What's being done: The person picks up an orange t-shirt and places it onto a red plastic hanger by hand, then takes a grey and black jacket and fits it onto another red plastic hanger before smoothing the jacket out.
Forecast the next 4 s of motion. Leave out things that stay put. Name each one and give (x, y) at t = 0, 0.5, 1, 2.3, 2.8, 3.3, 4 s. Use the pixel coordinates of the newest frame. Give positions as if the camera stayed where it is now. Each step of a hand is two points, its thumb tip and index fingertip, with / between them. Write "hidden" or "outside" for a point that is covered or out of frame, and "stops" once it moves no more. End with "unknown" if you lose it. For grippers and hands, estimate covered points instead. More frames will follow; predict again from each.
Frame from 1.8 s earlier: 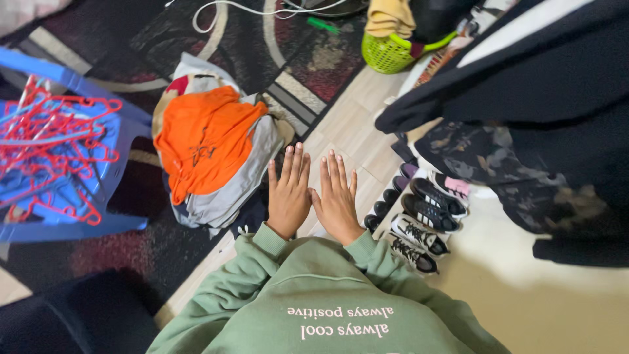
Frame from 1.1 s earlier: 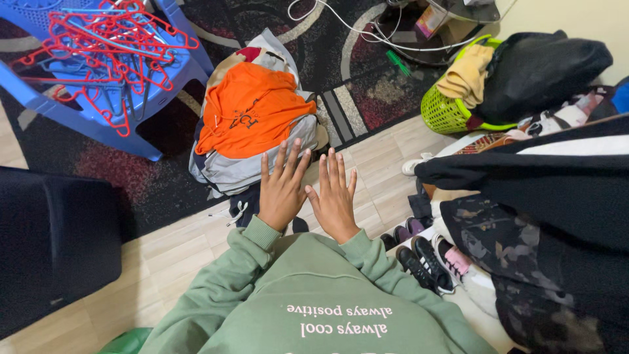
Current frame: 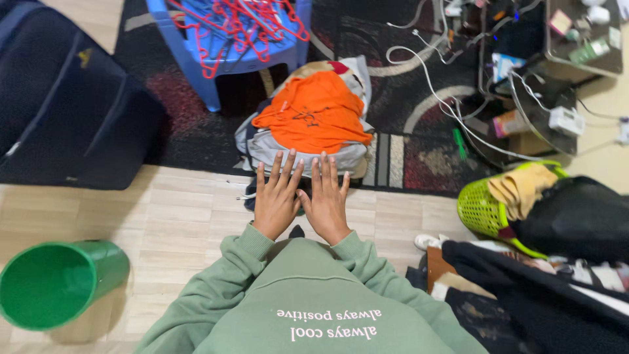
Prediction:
left hand: (302, 193)/(302, 160) (255, 171)/(248, 135) (229, 170)/(214, 134) (160, 42)/outside (147, 16)/outside (147, 15)/outside (185, 4)/outside
right hand: (299, 192)/(316, 159) (253, 170)/(262, 131) (225, 167)/(227, 126) (162, 44)/outside (151, 25)/outside (148, 22)/outside (188, 15)/outside

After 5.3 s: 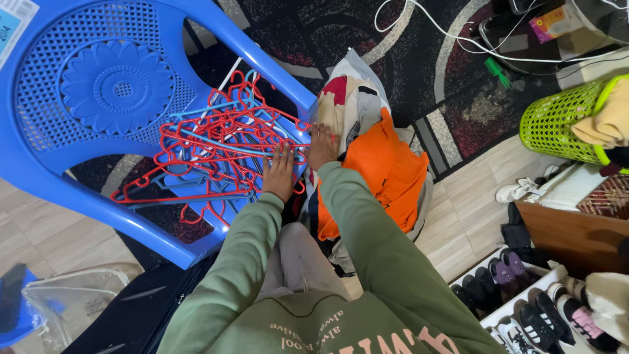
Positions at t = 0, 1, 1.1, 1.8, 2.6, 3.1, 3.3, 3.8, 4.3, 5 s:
orange t-shirt: (381, 175) (381, 175) (381, 175) (381, 175) (381, 175) (381, 175) (381, 175) (381, 175) (381, 175) (346, 197)
red plastic hanger: hidden (252, 156) (246, 162) (255, 174) (295, 207) (324, 243) (351, 224) (345, 220) (341, 226) (342, 217)
left hand: (288, 171)/(290, 148) (280, 190)/(278, 169) (276, 194)/(267, 172) (275, 180)/(277, 178) (305, 228)/(299, 234) (328, 251)/(339, 250) (326, 242)/(329, 237) (305, 223)/(310, 208) (292, 215)/(289, 212) (319, 222)/(319, 220)
right hand: (302, 150)/(316, 121) (299, 179)/(301, 175) (295, 188)/(297, 183) (289, 228)/(293, 217) (280, 237)/(293, 229) (314, 245)/(318, 235) (329, 241)/(339, 237) (318, 234)/(342, 233) (319, 242)/(340, 240) (312, 240)/(337, 234)

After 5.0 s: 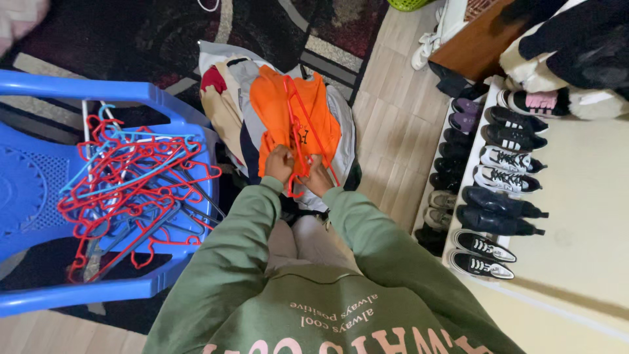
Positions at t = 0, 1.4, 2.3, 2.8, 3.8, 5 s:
orange t-shirt: (295, 120) (300, 175) (303, 184) (296, 205) (307, 217) (280, 186)
red plastic hanger: (301, 135) (348, 143) (363, 164) (349, 130) (365, 135) (354, 165)
left hand: (290, 156)/(289, 155) (263, 176)/(231, 160) (254, 157)/(269, 142) (275, 181)/(285, 158) (291, 192)/(277, 165) (243, 128)/(253, 112)
right hand: (295, 173)/(309, 150) (332, 149)/(333, 129) (352, 161)/(349, 156) (320, 177)/(332, 167) (339, 169)/(348, 168) (385, 173)/(375, 160)

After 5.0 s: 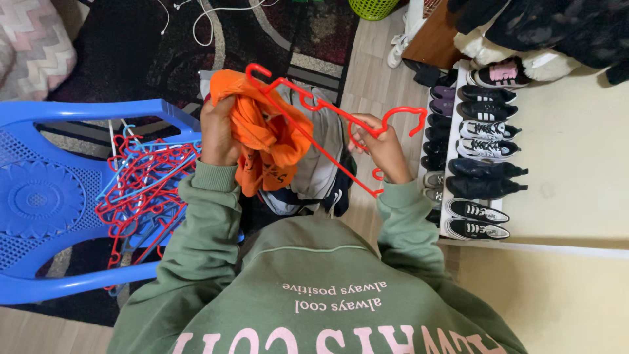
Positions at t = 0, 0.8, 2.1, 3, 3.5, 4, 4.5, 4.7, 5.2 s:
orange t-shirt: (263, 133) (274, 131) (291, 123) (295, 130) (289, 138) (293, 152) (295, 157) (286, 158) (289, 165)
red plastic hanger: (332, 126) (323, 144) (330, 140) (333, 145) (332, 148) (335, 159) (336, 159) (334, 161) (334, 129)
left hand: (232, 95)/(239, 81) (288, 119)/(287, 118) (276, 126)/(265, 103) (253, 99)/(251, 91) (252, 87)/(249, 84) (283, 97)/(264, 100) (332, 153)/(322, 121) (330, 151)/(328, 143) (316, 125)/(315, 111)
right hand: (359, 129)/(350, 120) (345, 138)/(335, 138) (342, 138)/(335, 126) (349, 136)/(342, 131) (355, 143)/(350, 142) (355, 152)/(349, 152) (348, 152)/(343, 147) (347, 148)/(344, 146) (350, 140)/(373, 115)

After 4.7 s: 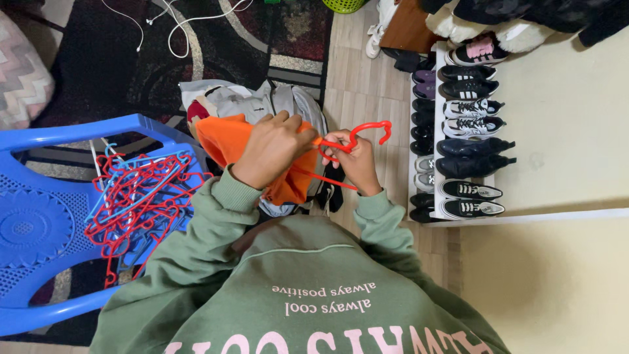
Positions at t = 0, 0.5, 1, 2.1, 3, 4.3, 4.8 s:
orange t-shirt: (270, 157) (272, 164) (265, 154) (277, 162) (303, 156) stops
red plastic hanger: (318, 155) (312, 123) (303, 101) (297, 134) (318, 160) (309, 152) (321, 168)
left hand: (311, 145)/(309, 138) (294, 122)/(291, 108) (276, 108)/(274, 84) (253, 148)/(257, 129) (274, 184)/(293, 155) (262, 179)/(287, 141) (279, 191)/(303, 157)
right hand: (331, 142)/(327, 140) (330, 132)/(348, 105) (314, 155)/(323, 149) (384, 125)/(384, 118) (393, 108)/(393, 107) (387, 117)/(375, 112) (382, 118)/(386, 124)

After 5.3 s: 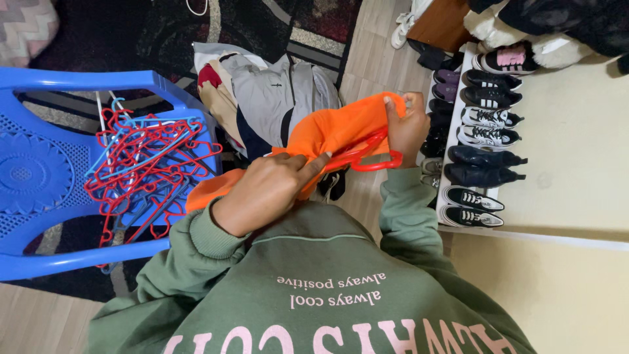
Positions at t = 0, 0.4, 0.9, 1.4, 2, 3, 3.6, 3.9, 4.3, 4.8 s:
orange t-shirt: (319, 143) (315, 145) (297, 158) (293, 160) (306, 153) (309, 146) (314, 135) (310, 135) (289, 145) (294, 153)
red plastic hanger: (336, 159) (335, 162) (309, 141) (310, 153) (306, 155) (303, 160) (304, 165) (299, 172) (287, 163) (281, 153)
left hand: (298, 182)/(325, 153) (299, 191)/(323, 160) (271, 154)/(293, 134) (274, 163)/(302, 139) (269, 178)/(288, 154) (290, 179)/(299, 153) (287, 184)/(305, 158) (288, 183)/(302, 160) (283, 168)/(296, 147) (290, 158)/(296, 143)
right hand: (389, 100)/(403, 104) (395, 98)/(400, 101) (372, 128)/(373, 117) (370, 139)/(376, 131) (380, 116)/(389, 107) (366, 117)/(372, 103) (375, 110)/(374, 91) (355, 101)/(353, 88) (302, 138)/(300, 111) (321, 150)/(316, 127)

